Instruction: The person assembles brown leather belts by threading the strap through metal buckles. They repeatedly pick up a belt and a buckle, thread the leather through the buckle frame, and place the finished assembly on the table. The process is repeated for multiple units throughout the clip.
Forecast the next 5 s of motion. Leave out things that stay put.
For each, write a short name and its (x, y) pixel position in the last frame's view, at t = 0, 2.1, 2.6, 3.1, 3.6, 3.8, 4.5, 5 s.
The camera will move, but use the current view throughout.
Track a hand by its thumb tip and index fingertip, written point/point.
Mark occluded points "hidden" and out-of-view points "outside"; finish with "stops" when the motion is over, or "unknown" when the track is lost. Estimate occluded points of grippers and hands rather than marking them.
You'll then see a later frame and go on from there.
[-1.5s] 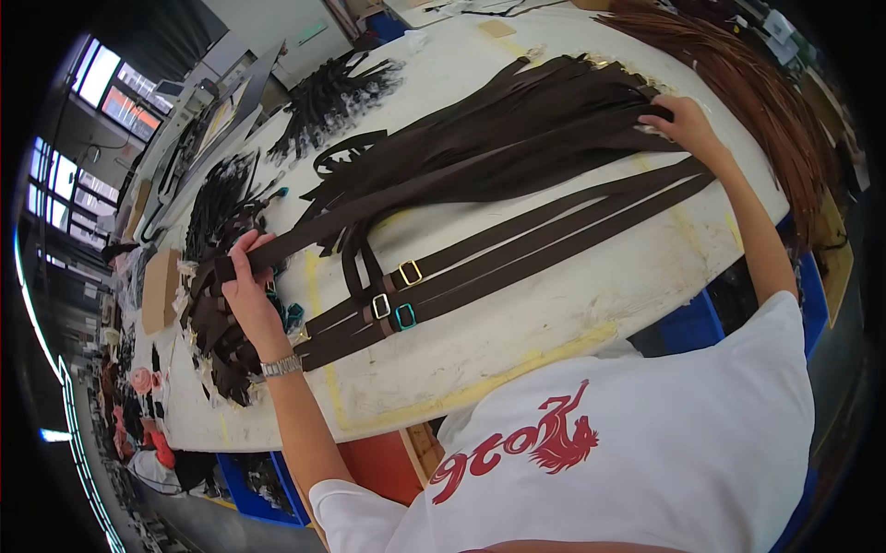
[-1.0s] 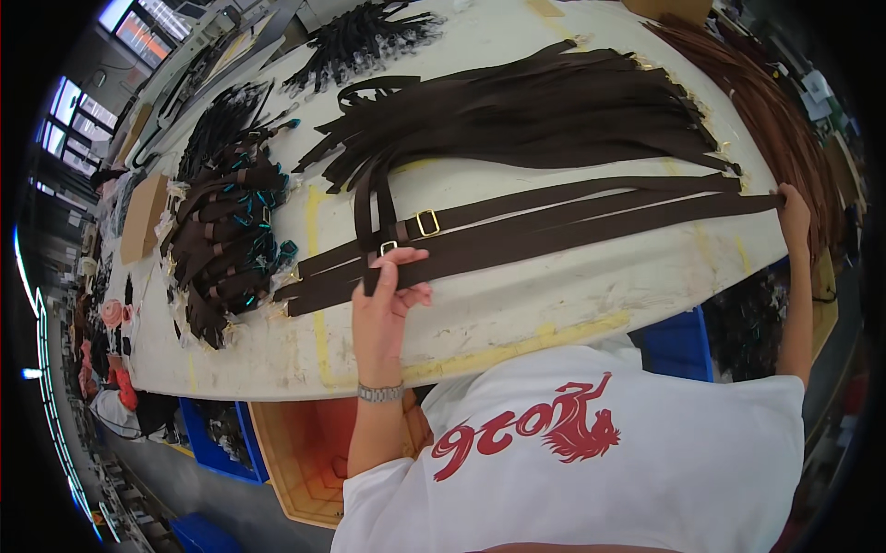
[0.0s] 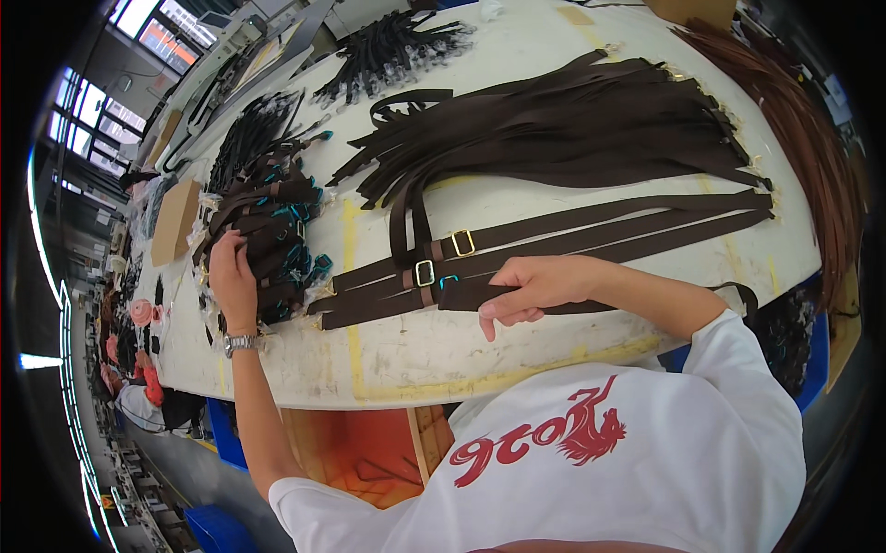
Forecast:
long brown strap: (592, 307) (567, 318) (580, 334) (664, 284) (593, 335) (587, 336) (650, 313) (658, 314)
short brown strap with teal buckle: hidden (442, 299) (433, 295) (469, 327) (442, 326) (450, 332) (464, 362) (487, 373)
left hand: (244, 248)/(240, 239) (431, 316)/(428, 292) (390, 302)/(397, 281) (482, 350)/(473, 306) (454, 344)/(437, 305) (463, 351)/(447, 309) (479, 387)/(465, 343) (496, 394)/(487, 355)
right hand: (484, 317)/(495, 338) (458, 286)/(464, 292) (473, 293)/(476, 296) (484, 329)/(492, 324) (474, 313)/(476, 337) (475, 320)/(485, 342) (479, 365)/(496, 387) (498, 379)/(510, 396)

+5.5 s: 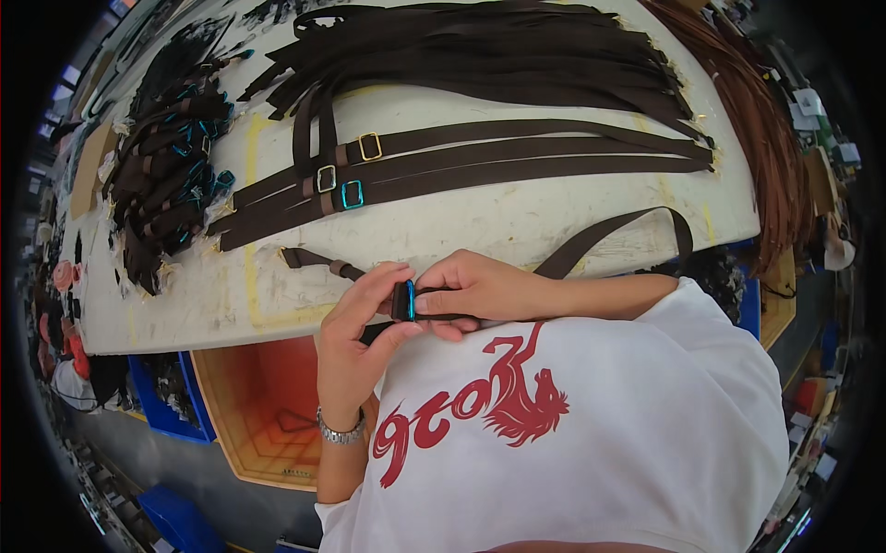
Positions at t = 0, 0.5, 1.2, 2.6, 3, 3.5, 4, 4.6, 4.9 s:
long brown strap: (581, 245) (416, 257) (398, 270) (528, 273) (551, 275) (441, 327) (430, 327) (439, 317) (441, 316)
short brown strap with teal buckle: (399, 300) (353, 237) (389, 209) (424, 222) (442, 232) (466, 254) (463, 239) stops
left hand: (419, 325)/(404, 276) (382, 280)/(379, 267) (289, 297)/(298, 279) (346, 349)/(345, 350) (374, 334)/(381, 345) (416, 370)/(415, 373) (398, 353)/(400, 355) (404, 352)/(403, 351) (406, 348)/(402, 344)
right hand: (418, 305)/(427, 327) (401, 283)/(351, 222) (385, 309)/(385, 285) (406, 329)/(387, 333) (404, 326)/(402, 336) (433, 352)/(429, 348) (434, 364)/(404, 331) (436, 361)/(397, 326) (440, 358)/(397, 323)

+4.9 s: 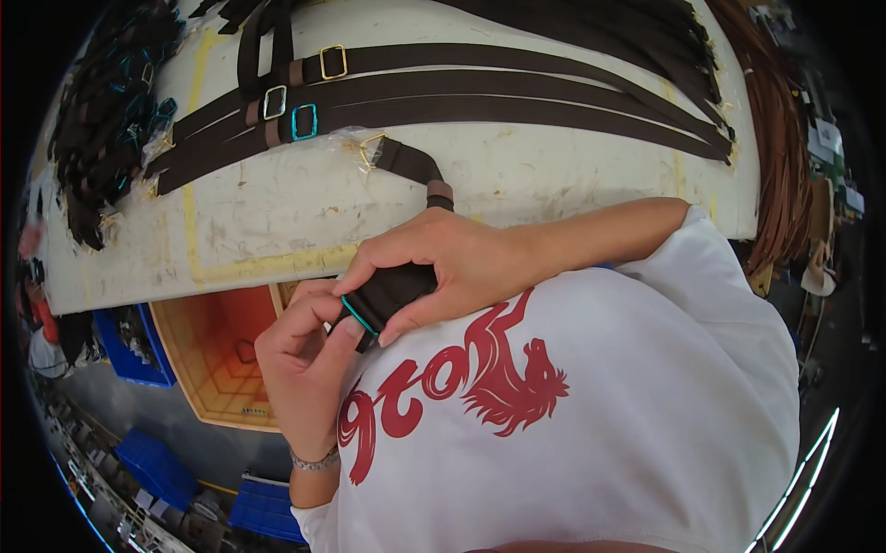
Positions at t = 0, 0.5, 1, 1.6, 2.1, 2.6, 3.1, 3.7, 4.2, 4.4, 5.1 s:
long brown strap: (401, 285) (402, 288) (400, 287) (411, 287) (407, 299) (406, 299) (404, 288) (405, 276) (397, 281) (400, 286) (387, 303)
short brown strap with teal buckle: (439, 191) (438, 197) (439, 194) (440, 195) (441, 198) (440, 200) (440, 206) (442, 200) (442, 196) (443, 196) (435, 212)
left hand: (358, 321)/(353, 315) (348, 325)/(358, 328) (361, 330)/(362, 321) (372, 342)/(372, 337) (366, 351)/(370, 347) (377, 340)/(380, 335) (362, 349)/(367, 345) (370, 339)/(373, 337) (354, 315)/(362, 312) (361, 325)/(366, 321) (337, 320)/(330, 295)
right hand: (397, 340)/(346, 294) (397, 348)/(357, 304) (394, 347)/(355, 299) (408, 351)/(364, 310) (408, 359)/(363, 320) (406, 362)/(367, 321) (397, 347)/(354, 320) (388, 314)/(369, 301) (390, 338)/(357, 295) (394, 346)/(361, 300) (384, 366)/(366, 337)

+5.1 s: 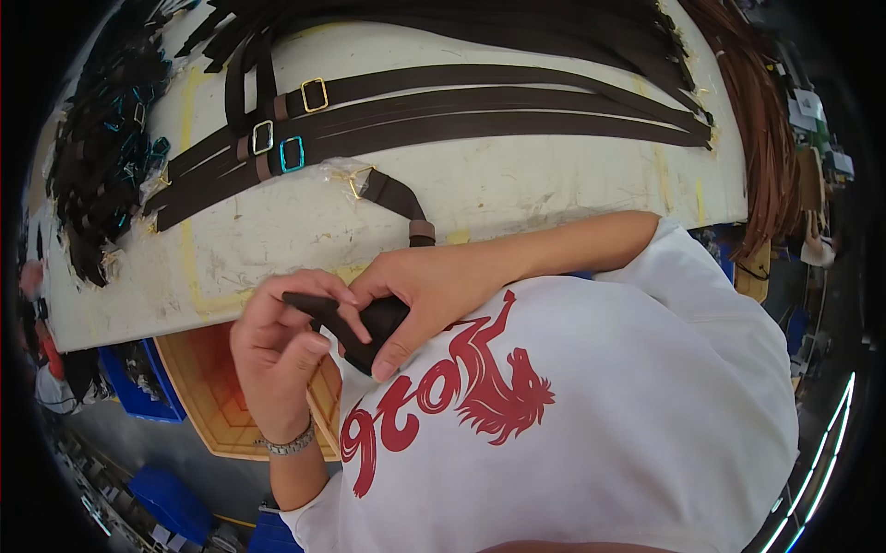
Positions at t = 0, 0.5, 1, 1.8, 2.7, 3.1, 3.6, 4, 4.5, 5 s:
long brown strap: (383, 319) (495, 269) (489, 264) (498, 255) (503, 260) (474, 264) (386, 282) (400, 294) (321, 269) (347, 275)
short brown strap with teal buckle: (421, 229) (353, 257) (301, 201) (327, 187) (334, 206) (342, 227) (324, 196) (316, 275) (289, 295) (281, 323)
left hand: (337, 338)/(329, 316) (285, 313)/(305, 319) (309, 263)/(324, 262) (312, 234)/(328, 230) (346, 236)/(355, 244) (325, 218)/(319, 192) (324, 230)/(318, 236) (293, 293)/(274, 266) (245, 302)/(268, 323) (215, 311)/(249, 306)
right hand: (386, 380)/(367, 355) (378, 224)/(331, 229) (307, 182)/(253, 191) (300, 218)/(304, 230) (297, 167)/(281, 207) (300, 186)/(287, 228) (311, 203)/(289, 222) (298, 256)/(300, 297) (319, 304)/(295, 257) (327, 315)/(332, 294)

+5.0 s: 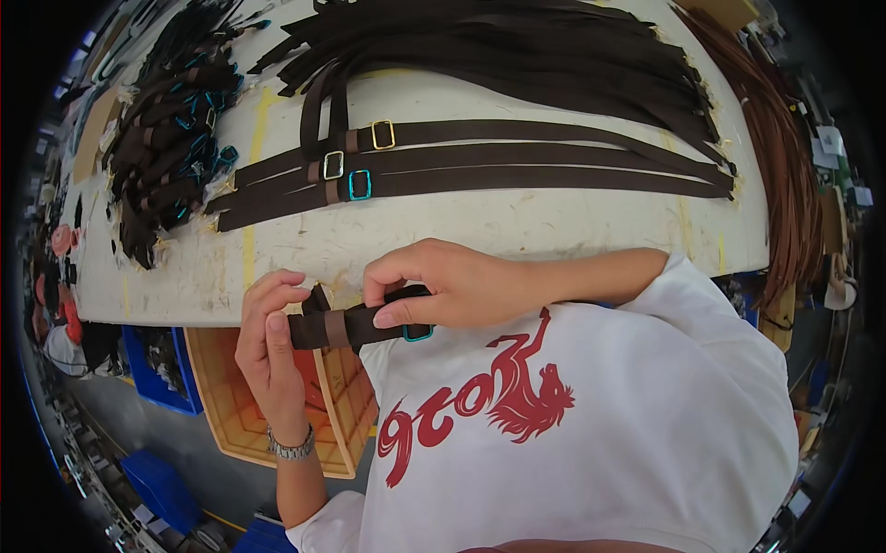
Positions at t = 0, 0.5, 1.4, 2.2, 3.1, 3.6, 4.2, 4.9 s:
long brown strap: (404, 294) (557, 294) (565, 293) (475, 339) (421, 342) (430, 354) (522, 284) (550, 214)
short brown strap with teal buckle: (339, 328) (333, 328) (352, 316) (404, 360) (370, 360) (384, 370) (266, 281) (358, 251)
left hand: (281, 306)/(310, 310) (234, 296)/(234, 341) (355, 327)/(350, 308) (437, 382)/(421, 312) (388, 380)/(366, 348) (391, 389)/(383, 382) (185, 239)/(175, 269) (239, 197)/(229, 214)
right hand: (383, 326)/(388, 309) (398, 339)/(418, 329) (396, 312)/(406, 326) (421, 339)/(462, 372) (406, 375)/(415, 357) (411, 387)/(433, 386) (691, 281)/(692, 300) (720, 184)/(722, 190)

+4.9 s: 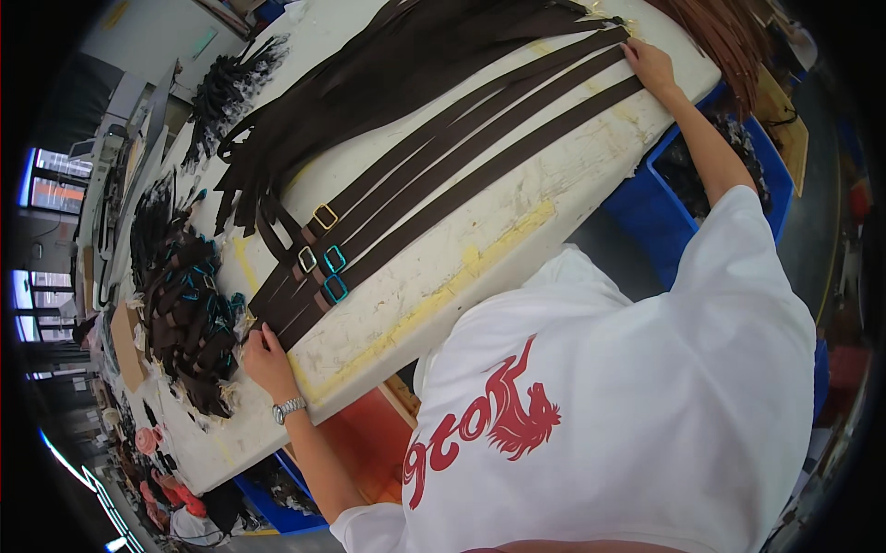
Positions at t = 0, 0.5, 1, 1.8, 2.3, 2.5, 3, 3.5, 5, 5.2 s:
short brown strap with teal buckle: (318, 303) (278, 268) stops
long brown strap: hidden hidden hidden (297, 60) (341, 119) (301, 94) (425, 132) (457, 138) (514, 146) (517, 142)
looped brown strap: (269, 232) (272, 201) hidden hidden hidden hidden hidden hidden hidden hidden
left hand: (264, 326)/(265, 342) (266, 213)/(262, 214) (275, 212)/(252, 174) (342, 214)/(338, 191) (166, 229)/(172, 206) (151, 280)/(153, 267) (250, 289)/(252, 279) (290, 293)/(289, 276) (181, 325)/(174, 321) (166, 328)/(161, 325)
right hand: (621, 42)/(628, 46) (512, 57)/(510, 52) (415, 93)/(389, 62) (302, 54)/(306, 49) (371, 116)/(386, 99) (423, 29)/(435, 18) outside (614, 3)/(638, 10) (369, 304)/(394, 319) (353, 280)/(376, 297)

